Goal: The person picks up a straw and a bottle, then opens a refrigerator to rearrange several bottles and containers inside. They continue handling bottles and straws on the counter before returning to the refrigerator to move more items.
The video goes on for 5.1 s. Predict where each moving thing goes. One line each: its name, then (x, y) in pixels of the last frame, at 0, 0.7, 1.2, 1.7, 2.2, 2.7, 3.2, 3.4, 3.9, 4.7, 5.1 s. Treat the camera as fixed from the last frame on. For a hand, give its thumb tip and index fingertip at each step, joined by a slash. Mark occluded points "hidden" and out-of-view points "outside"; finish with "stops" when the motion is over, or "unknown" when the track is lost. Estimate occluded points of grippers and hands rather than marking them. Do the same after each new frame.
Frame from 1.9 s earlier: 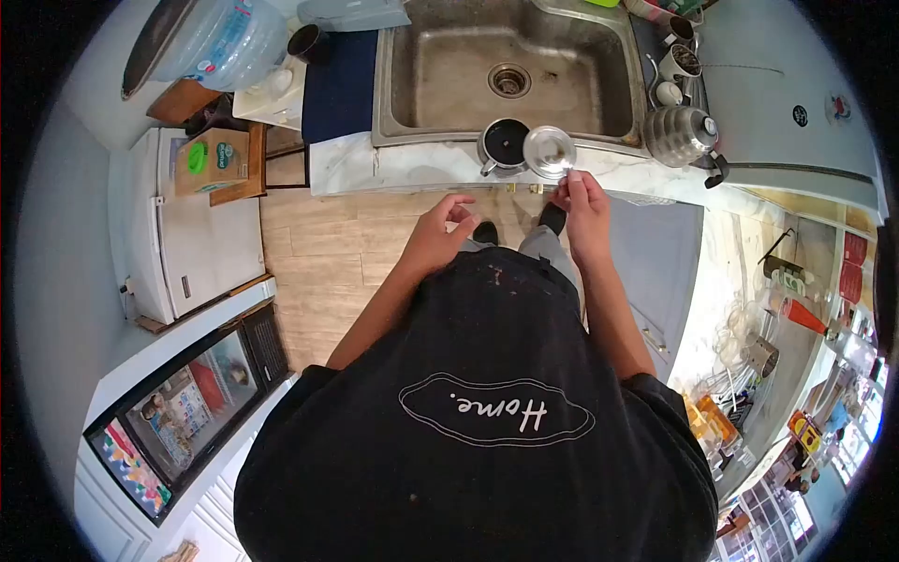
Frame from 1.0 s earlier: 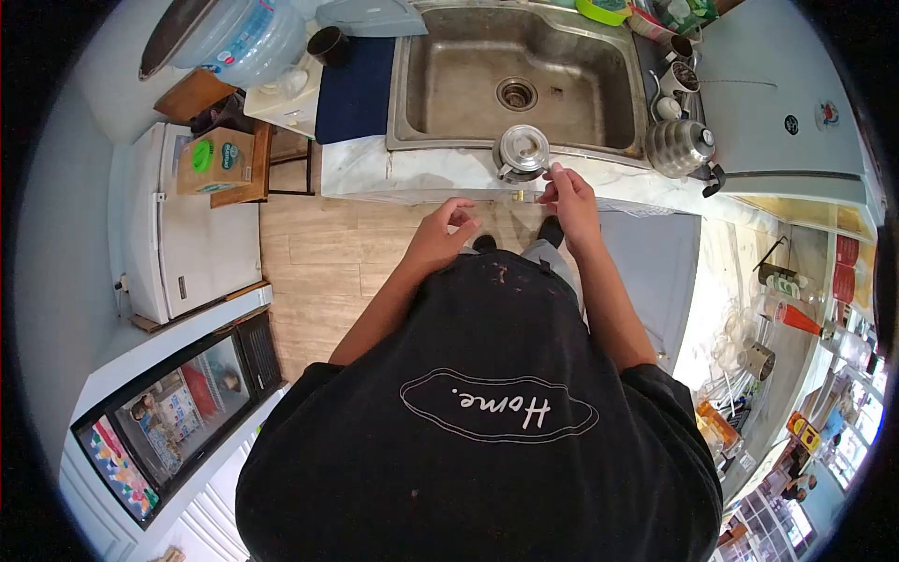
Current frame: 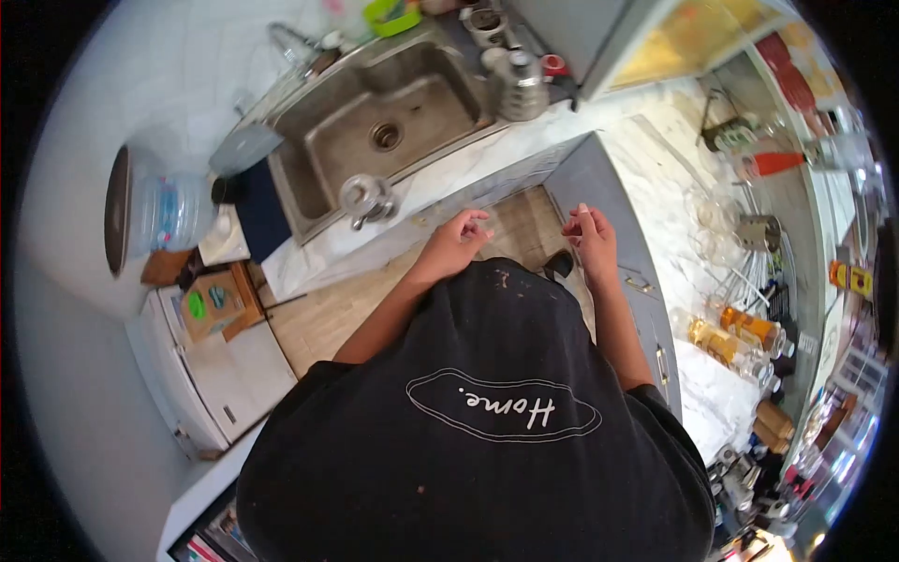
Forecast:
clear drinking glass: hidden (732, 216) (733, 216) (721, 239) stops
clear drinking glass: hidden (737, 250) (730, 249) (715, 273) (728, 268) (720, 277) stops
white wrapped straw: hidden hidden hidden hidden hidden hidden hidden hidden (758, 275) (772, 290) (771, 308)
left hand: (490, 233)/(486, 218) (671, 250)/(665, 234) (716, 224)/(737, 196) (705, 248)/(726, 225) (695, 220)/(701, 188) (697, 182)/(696, 163) (711, 201)/(712, 186) (704, 198)/(705, 183) (714, 218)/(716, 203) (738, 228)/(740, 214) (754, 248)/(757, 237)
right hand: (581, 206)/(570, 214) (729, 265)/(727, 267) (722, 249)/(750, 251) (714, 275)/(743, 274) (747, 258)/(764, 251) (762, 255)/(759, 254) (752, 271)/(749, 272) (750, 270)/(748, 273) (761, 273)/(756, 279) (776, 290)/(764, 297) (771, 314)/(764, 312)

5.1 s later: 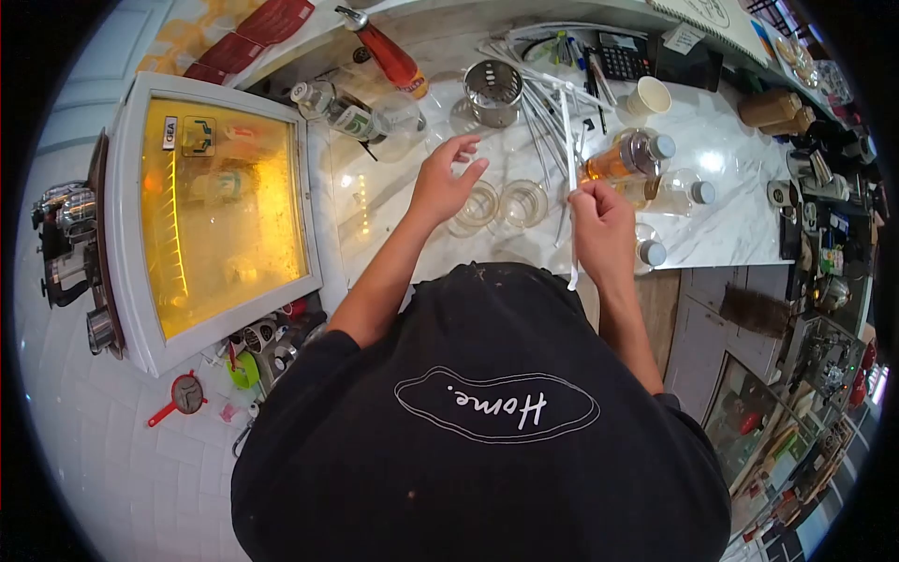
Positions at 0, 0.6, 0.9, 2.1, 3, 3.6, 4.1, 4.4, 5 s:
clear drinking glass: (476, 205) (476, 205) (476, 205) (476, 205) (476, 205) (476, 205) (467, 203) (426, 196) (424, 195)
clear drinking glass: (523, 204) (523, 204) (523, 204) (523, 204) (523, 204) (523, 204) (512, 206) (470, 201) (466, 200)
white wrapped straw: (572, 185) (640, 236) (655, 228) (727, 185) (538, 44) hidden hidden hidden hidden
white wrapped straw: hidden hidden hidden (550, 146) (456, 36) hidden hidden hidden hidden
left hand: (486, 164)/(477, 142) (566, 193)/(559, 168) (563, 172)/(548, 146) (543, 142)/(547, 138) (467, 48)/(465, 46) (473, 155)/(461, 131) (467, 229)/(465, 179) (426, 220)/(416, 172) (539, 225)/(542, 199)
right hand: (578, 195)/(573, 202) (643, 246)/(634, 254) (659, 241)/(650, 251) (704, 196)/(696, 192) (521, 60)/(527, 59) (571, 171)/(578, 169) (536, 202)/(538, 193) (493, 197)/(498, 187) (553, 244)/(566, 247)

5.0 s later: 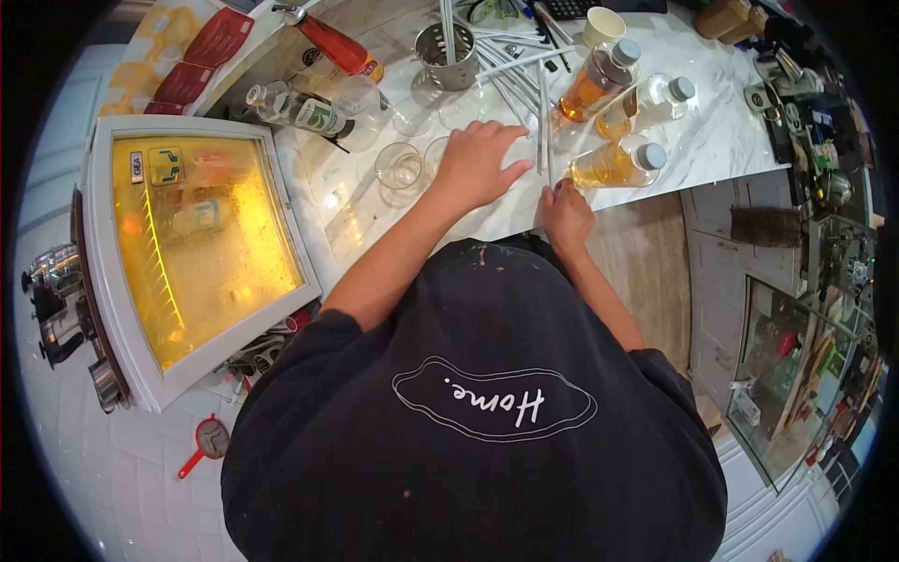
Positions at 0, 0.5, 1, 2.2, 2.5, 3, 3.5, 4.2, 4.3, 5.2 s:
white wrapped straw: (548, 129) (562, 148) (557, 128) (465, 18) (456, 15) (461, 20) (474, 24) (456, 24) stops
white wrapped straw: (541, 119) (541, 108) (524, 94) (389, 73) (403, 43) (393, 46) (403, 25) (424, 23) (424, 24) (438, 21)
left hand: (525, 163)/(521, 137) (536, 146)/(525, 141) (502, 122)/(489, 126) (372, 84)/(360, 90) (384, 27)/(371, 27) (409, 62)/(399, 67) (392, 12)/(388, 21) (417, 31)/(412, 21) (416, 33)/(412, 23) (442, 26)/(436, 25)
right hand: (547, 190)/(561, 190) (559, 204)/(565, 206) (583, 197)/(590, 197) outside outside outside outside outside outside (444, 9)/(452, 6)

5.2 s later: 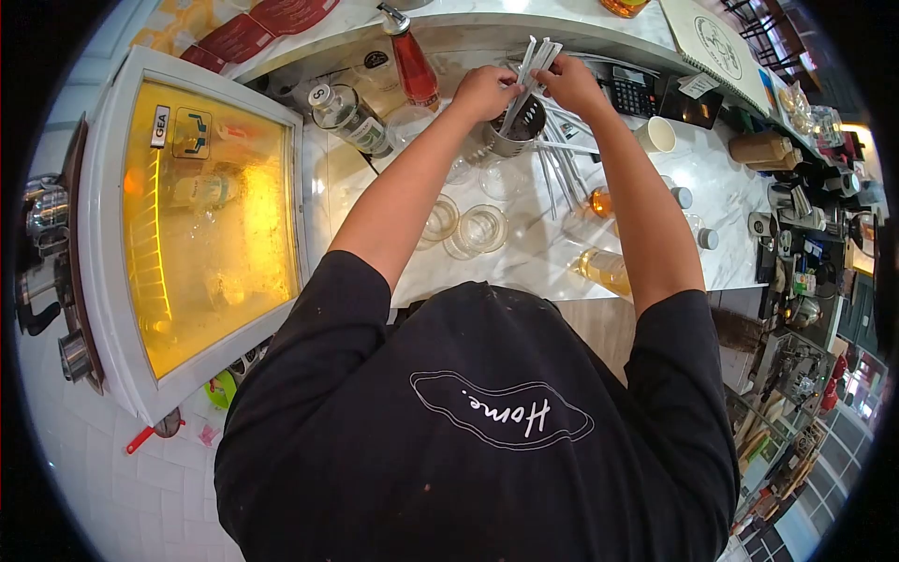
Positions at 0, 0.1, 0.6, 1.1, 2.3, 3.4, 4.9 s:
bottle of yellow syrup: (603, 268) (603, 268) (603, 268) (603, 268) (598, 302) (344, 347) (381, 348)
glass mini-fridge door: (208, 222) (208, 222) (208, 222) (208, 222) (208, 222) (221, 226) (267, 211)
left hand: (523, 90)/(515, 84) (526, 89)/(516, 84) (517, 87)/(507, 73) (541, 199)/(532, 167) (535, 329)/(529, 315) (264, 344)/(230, 351) (322, 351)/(311, 344)
right hand: (531, 73)/(536, 70) (534, 74)/(537, 72) (536, 74)/(540, 67) (632, 153)/(626, 119) (592, 338)/(642, 295) (344, 388)/(312, 338) (383, 364)/(369, 330)

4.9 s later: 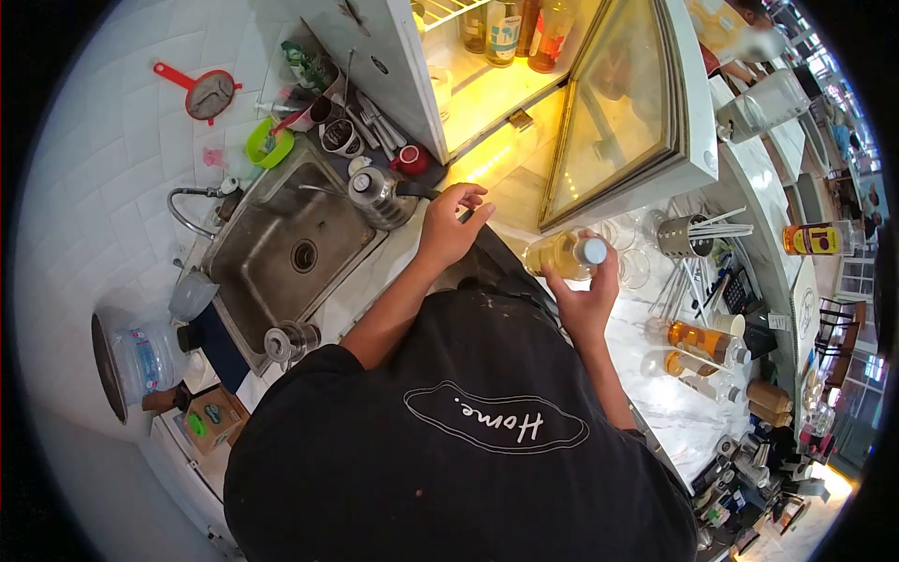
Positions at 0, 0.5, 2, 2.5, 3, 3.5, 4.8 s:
bottle of yellow syrup: (565, 254) (514, 176) (532, 35) (530, 42) stops
nearly empty clear bottle: (702, 377) (702, 377) (702, 377) (702, 377) (702, 377) (702, 377) (649, 367)
left hand: (489, 207)/(481, 194) (457, 205)/(447, 194) (413, 227)/(408, 217) (434, 231)/(430, 220) (567, 312)/(564, 294) (655, 386)/(655, 369) (596, 346)/(589, 332)
right hand: (549, 266)/(584, 235) (494, 190)/(531, 154) (524, 33)/(568, 24) (505, 209)/(523, 187) (625, 346)/(632, 331) (713, 415)/(720, 415) (647, 390)/(701, 376)

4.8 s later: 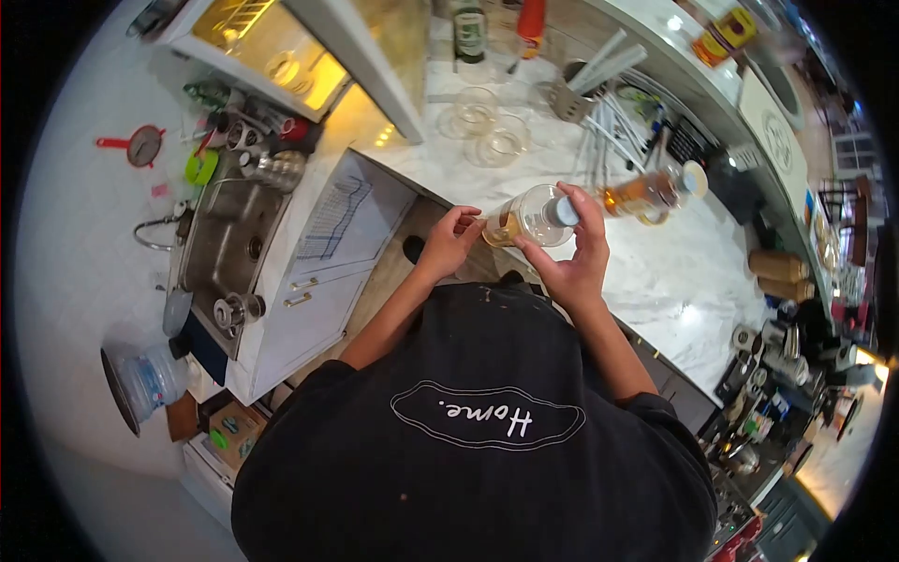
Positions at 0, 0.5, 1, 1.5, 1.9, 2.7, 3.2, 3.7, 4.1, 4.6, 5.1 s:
nearly empty clear bottle: (531, 218) (342, 144) (315, 64) (310, 19) (316, 15) (308, 24) (302, 22) (302, 22) (302, 22) hidden hidden
left hand: (483, 223)/(478, 214) (335, 176)/(336, 170) (289, 176)/(293, 168) (272, 194)/(274, 186) (269, 207)/(271, 201) (263, 227)/(264, 224) (271, 224)/(275, 218) (299, 211)/(301, 205) (401, 212)/(404, 204) (516, 227)/(517, 220) (526, 228)/(526, 220)
right hand: (522, 239)/(573, 189) (314, 168)/(313, 106) (284, 75)/(314, 28) (288, 23)/outside (302, 35)/(320, 9) (302, 30)/(313, 14) (311, 41)/(325, 29) (346, 132)/(355, 113) (453, 196)/(464, 174) (630, 224)/(673, 215) (641, 193)/(694, 181)

